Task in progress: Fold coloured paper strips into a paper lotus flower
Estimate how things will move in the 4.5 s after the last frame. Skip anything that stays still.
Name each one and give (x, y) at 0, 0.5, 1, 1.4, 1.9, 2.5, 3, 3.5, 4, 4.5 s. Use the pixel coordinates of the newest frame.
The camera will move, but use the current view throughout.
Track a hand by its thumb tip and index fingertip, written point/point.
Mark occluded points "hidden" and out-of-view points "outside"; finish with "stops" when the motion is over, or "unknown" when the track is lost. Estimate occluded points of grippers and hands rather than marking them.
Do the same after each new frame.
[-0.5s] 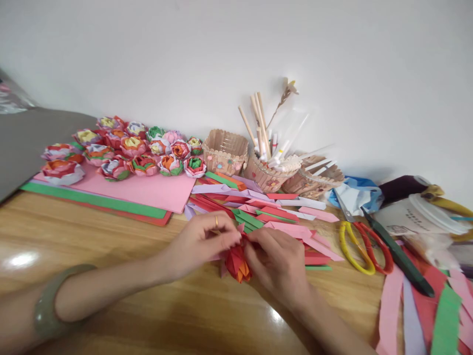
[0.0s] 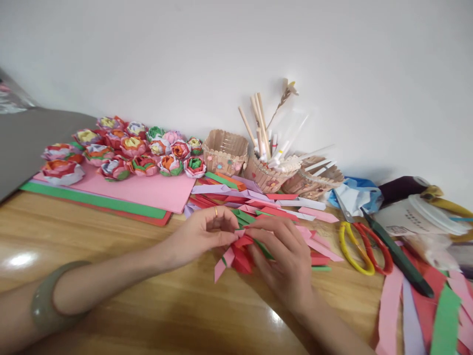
partly folded red, orange and pink paper lotus: (239, 253) (235, 242) (236, 241) (237, 241) (235, 244) (235, 254) stops
left hand: (244, 238)/(237, 232) (231, 226)/(234, 235) (227, 222)/(227, 232) (223, 224)/(226, 230) (222, 219)/(220, 223) (240, 237)/(241, 226) (236, 240)/(238, 234) (237, 243)/(234, 245) (237, 246)/(237, 254) (235, 244)/(232, 253)
right hand: (253, 237)/(244, 237) (243, 234)/(248, 250) (244, 232)/(253, 246) (247, 239)/(259, 252) (244, 229)/(235, 228) (241, 235)/(238, 231) (246, 243)/(241, 235) (246, 244)/(243, 244) stops

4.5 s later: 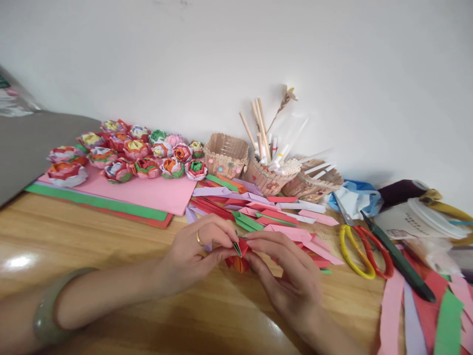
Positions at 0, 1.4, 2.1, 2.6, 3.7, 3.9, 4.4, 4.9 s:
partly folded red, orange and pink paper lotus: (237, 256) (235, 267) (229, 256) (231, 261) (237, 254) (237, 237) stops
left hand: (235, 246)/(233, 255) (239, 242)/(235, 240) (231, 231)/(234, 236) (237, 244)/(234, 240) (239, 232)/(238, 238) (229, 231)/(236, 235) (229, 232)/(230, 237) (225, 224)/(222, 233)
right hand: (248, 249)/(242, 246) (239, 240)/(239, 245) (241, 240)/(236, 247) (243, 242)/(240, 251) (255, 243)/(247, 241) (251, 236)/(248, 251) (240, 241)/(247, 258) (241, 241)/(247, 261)

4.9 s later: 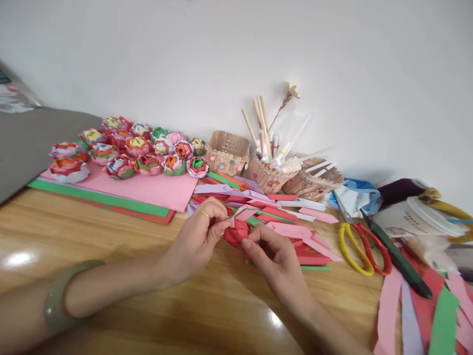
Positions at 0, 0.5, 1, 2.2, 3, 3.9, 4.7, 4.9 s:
partly folded red, orange and pink paper lotus: (236, 233) (237, 233) (245, 241) (240, 255) (241, 253) (242, 271) (236, 261) (233, 260)
left hand: (228, 220)/(224, 228) (227, 215)/(225, 223) (242, 219)/(231, 225) (246, 228)/(240, 228) (240, 240)/(243, 240) (243, 254)/(236, 248) (245, 238)/(236, 236) (242, 238)/(236, 236)
right hand: (242, 237)/(249, 256) (246, 241)/(250, 258) (223, 262)/(242, 211) (246, 229)/(240, 225) (246, 246)/(244, 245) (245, 251)/(252, 249) (243, 237)/(244, 242) (243, 237)/(241, 243)

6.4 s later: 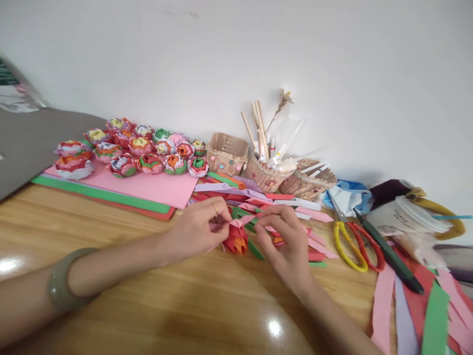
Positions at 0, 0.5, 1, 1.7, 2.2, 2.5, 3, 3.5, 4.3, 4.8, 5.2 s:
partly folded red, orange and pink paper lotus: (235, 238) (236, 229) (234, 228) (231, 227) (234, 231) (239, 244) (243, 245) (242, 247) (241, 244) stops
left hand: (224, 222)/(227, 228) (233, 217)/(242, 217) (234, 216)/(234, 226) (228, 211)/(228, 218) (234, 203)/(229, 213) (241, 218)/(235, 216) (237, 229)/(245, 222) (237, 229)/(246, 224) (231, 227)/(242, 229) (233, 227)/(243, 231) (235, 230)/(243, 233)
right hand: (259, 225)/(255, 235) (238, 226)/(240, 237) (237, 225)/(239, 238) (239, 231)/(241, 245) (263, 216)/(257, 209) (247, 225)/(242, 223) (251, 226)/(245, 221) (249, 233)/(247, 225) (246, 239)/(241, 229) (249, 238)/(240, 226) (247, 241)/(238, 228)

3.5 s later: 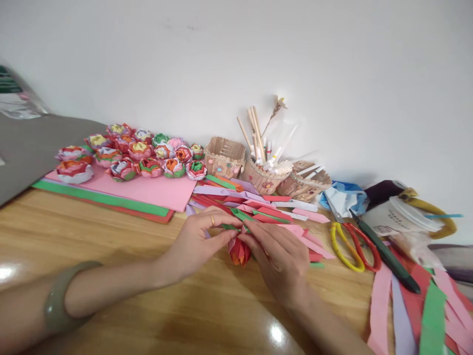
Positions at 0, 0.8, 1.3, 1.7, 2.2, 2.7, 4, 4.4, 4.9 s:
partly folded red, orange and pink paper lotus: (239, 248) (238, 244) (237, 244) (236, 245) (236, 248) (240, 245) (227, 261) (233, 253) (232, 256)
left hand: (234, 230)/(243, 225) (228, 228)/(239, 230) (230, 228)/(240, 231) (232, 230)/(240, 234) (229, 234)/(235, 238) (237, 236)/(241, 236) (230, 235)/(233, 235) (236, 231)/(230, 229) (235, 239)/(229, 236)
right hand: (245, 233)/(244, 225) (243, 240)/(238, 230) (246, 238)/(236, 227) (244, 242)/(235, 228) (243, 244)/(236, 236) (247, 235)/(245, 228) (243, 240)/(239, 249) (237, 235)/(236, 243) (235, 238)/(234, 247)

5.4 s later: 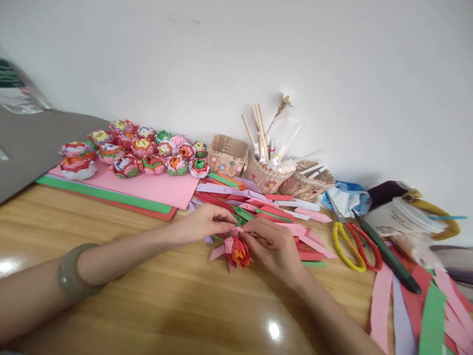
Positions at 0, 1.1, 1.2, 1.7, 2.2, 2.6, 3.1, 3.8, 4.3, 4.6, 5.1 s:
partly folded red, orange and pink paper lotus: (238, 250) (238, 233) (238, 233) (236, 229) (243, 233) (241, 244) (241, 242) (240, 264) (231, 263) (232, 254) (234, 253)
left hand: (238, 228)/(236, 225) (235, 220)/(233, 228) (234, 219)/(232, 228) (231, 213)/(227, 220) (241, 209)/(232, 214) (242, 221)/(243, 219) (237, 227)/(243, 228) (246, 242)/(239, 240) (243, 242)/(236, 233) (233, 234)/(233, 234) (242, 236)/(233, 238)
right hand: (244, 231)/(237, 238) (246, 229)/(253, 244) (246, 228)/(253, 245) (245, 229)/(250, 245) (262, 213)/(256, 210) (248, 224)/(243, 225) (246, 235)/(245, 229) (244, 233)/(249, 240) (237, 237)/(241, 240) (240, 236)/(239, 247) (239, 237)/(238, 244)

